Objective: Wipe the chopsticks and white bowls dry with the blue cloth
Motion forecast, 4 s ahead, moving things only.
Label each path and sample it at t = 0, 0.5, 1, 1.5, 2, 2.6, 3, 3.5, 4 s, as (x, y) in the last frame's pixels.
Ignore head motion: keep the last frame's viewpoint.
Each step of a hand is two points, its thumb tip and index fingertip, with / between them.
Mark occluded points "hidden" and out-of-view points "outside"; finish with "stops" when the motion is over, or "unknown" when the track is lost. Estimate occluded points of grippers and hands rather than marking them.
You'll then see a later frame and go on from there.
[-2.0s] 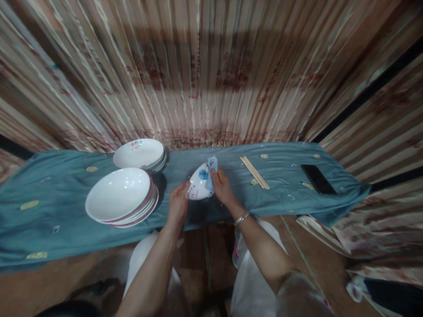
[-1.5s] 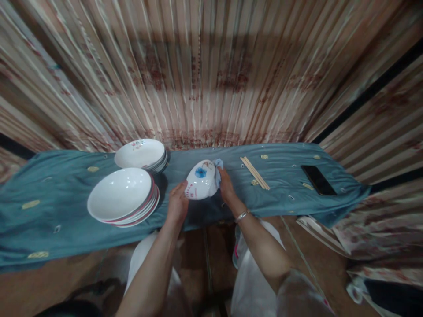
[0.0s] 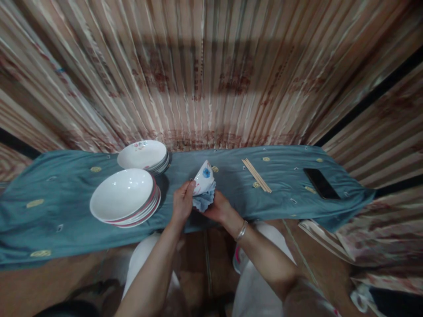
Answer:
small white bowl with blue flower: (204, 180) (203, 179) (207, 185) (214, 187) (211, 183) (214, 186) (220, 189) (210, 184) (215, 188)
light blue wiping cloth: (204, 199) (209, 207) (229, 203) (232, 203) (234, 199) (216, 183) (208, 180) (208, 195) (215, 177)
left hand: (197, 183)/(196, 193) (199, 187)/(200, 194) (214, 196)/(217, 201) (216, 198)/(208, 180) (206, 189)/(201, 180) (212, 192)/(199, 179) (212, 192)/(204, 180) (205, 190)/(192, 177) (210, 192)/(199, 180)
right hand: (201, 184)/(192, 183) (207, 188)/(202, 193) (226, 180)/(225, 196) (228, 187)/(229, 194) (231, 181)/(230, 189) (220, 184)/(218, 179) (211, 181)/(206, 175) (214, 199)/(211, 199) (222, 178)/(218, 176)

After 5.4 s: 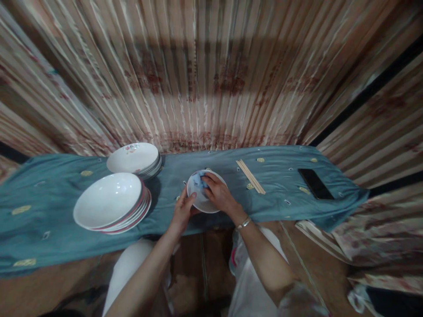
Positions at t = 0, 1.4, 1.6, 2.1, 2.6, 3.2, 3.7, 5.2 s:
small white bowl with blue flower: (207, 191) (213, 196) (211, 197) (203, 190) (209, 192) (202, 189) (202, 190) (196, 183)
light blue wiping cloth: (200, 183) (199, 183) (203, 181) (203, 197) (198, 192) (202, 186) (195, 199) (215, 195)
left hand: (198, 193)/(192, 182) (203, 195)/(199, 184) (204, 197)/(199, 184) (199, 195)/(191, 181) (201, 196)/(197, 182) (199, 194)/(189, 181) (196, 194)/(187, 181) (193, 191)/(180, 176)
right hand: (204, 189)/(199, 179) (202, 186)/(199, 183) (209, 183)/(206, 182) (207, 199)/(206, 203) (198, 195)/(194, 192) (208, 189)/(207, 191) (195, 203)/(194, 202) (211, 184)/(214, 192)

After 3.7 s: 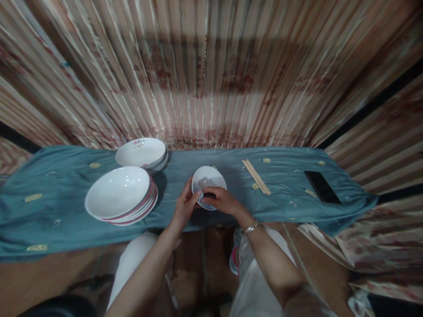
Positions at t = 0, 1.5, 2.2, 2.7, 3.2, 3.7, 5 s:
small white bowl with blue flower: (209, 187) (203, 180) (211, 173) (223, 175) (228, 169) (236, 159) (238, 158)
light blue wiping cloth: (201, 195) (220, 193) (223, 199) (242, 200) (242, 192) (242, 180) (177, 207)
left hand: (203, 191)/(193, 177) (200, 188)/(187, 172) (207, 180)/(194, 172) (216, 187)/(208, 179) (223, 180)/(215, 174) unknown
right hand: (201, 200)/(199, 199) (217, 182)/(219, 189) (223, 181)/(224, 190) (238, 182)/(243, 191) (242, 175)/(245, 186) (247, 166)/(242, 168) (170, 191)/(172, 196)

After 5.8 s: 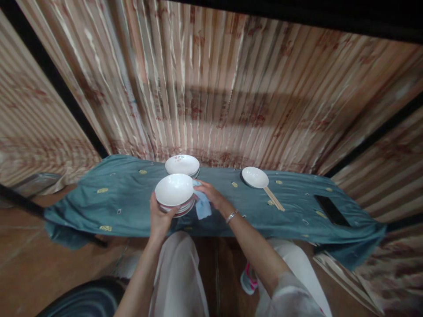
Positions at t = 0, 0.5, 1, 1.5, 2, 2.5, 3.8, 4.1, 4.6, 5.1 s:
small white bowl with red flower: (174, 190) (177, 185) (234, 182) (236, 193) (237, 194) (241, 196) (239, 196) (238, 194) (235, 193) (240, 197)
light blue wiping cloth: (202, 203) (209, 201) (257, 208) (241, 192) (236, 192) (231, 187) (231, 187) (230, 193) (236, 196) (239, 186)
right hand: (194, 189)/(189, 182) (203, 186)/(197, 180) (255, 192)/(247, 188) (243, 188)/(243, 181) (238, 200)/(231, 193) (234, 197)/(229, 186) (234, 196)/(228, 188) (235, 198)/(229, 199) (242, 203)/(237, 205) (241, 195)/(235, 187)

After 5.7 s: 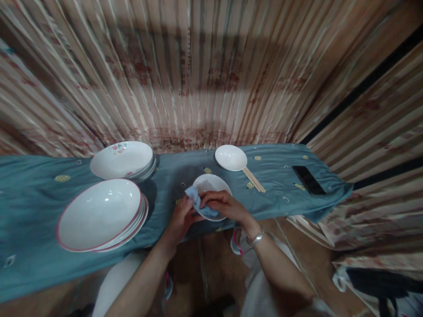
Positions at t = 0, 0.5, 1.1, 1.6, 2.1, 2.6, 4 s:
small white bowl with red flower: (212, 195) (215, 197) (208, 194) (202, 190) (210, 194) (203, 193) (208, 195)
light blue wiping cloth: (199, 202) (200, 192) (212, 184) (203, 205) (200, 187) (207, 191) (209, 181)
left hand: (194, 198)/(201, 194) (205, 206)/(199, 188) (202, 205)/(191, 186) (199, 203)/(185, 184) (203, 204)/(194, 186) (201, 205)/(188, 186) (209, 212)/(200, 187)
right hand: (204, 205)/(201, 210) (207, 199)/(197, 193) (218, 187)/(212, 181) (205, 204)/(202, 210) (207, 198)/(196, 188) (211, 198)/(207, 198) (215, 181)/(207, 172)

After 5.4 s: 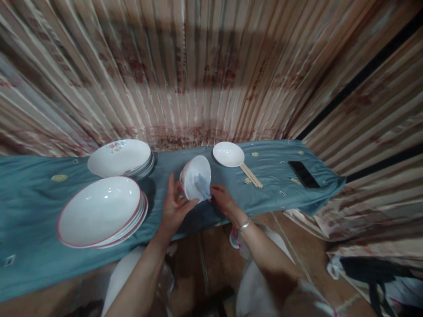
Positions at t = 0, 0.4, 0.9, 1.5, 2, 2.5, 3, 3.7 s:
small white bowl with red flower: (196, 179) (202, 188) (196, 181) (191, 177) (200, 182) (193, 178) (202, 180) (204, 185)
light blue wiping cloth: (203, 187) (209, 180) (205, 185) (200, 207) (207, 185) (222, 207) (223, 207) (225, 201)
left hand: (198, 199)/(173, 173) (198, 197)/(190, 183) (194, 192)/(184, 179) (190, 188)/(179, 176) (198, 190)/(190, 180) (186, 185)/(187, 180) (193, 185)/(194, 180) (208, 192)/(211, 192)
right hand: (204, 187)/(206, 193) (216, 179)/(215, 182) (207, 185)/(210, 194) (200, 200)/(204, 206) (213, 187)/(205, 179) (218, 195)/(212, 197) (216, 188)/(222, 197) (220, 178)/(219, 191)

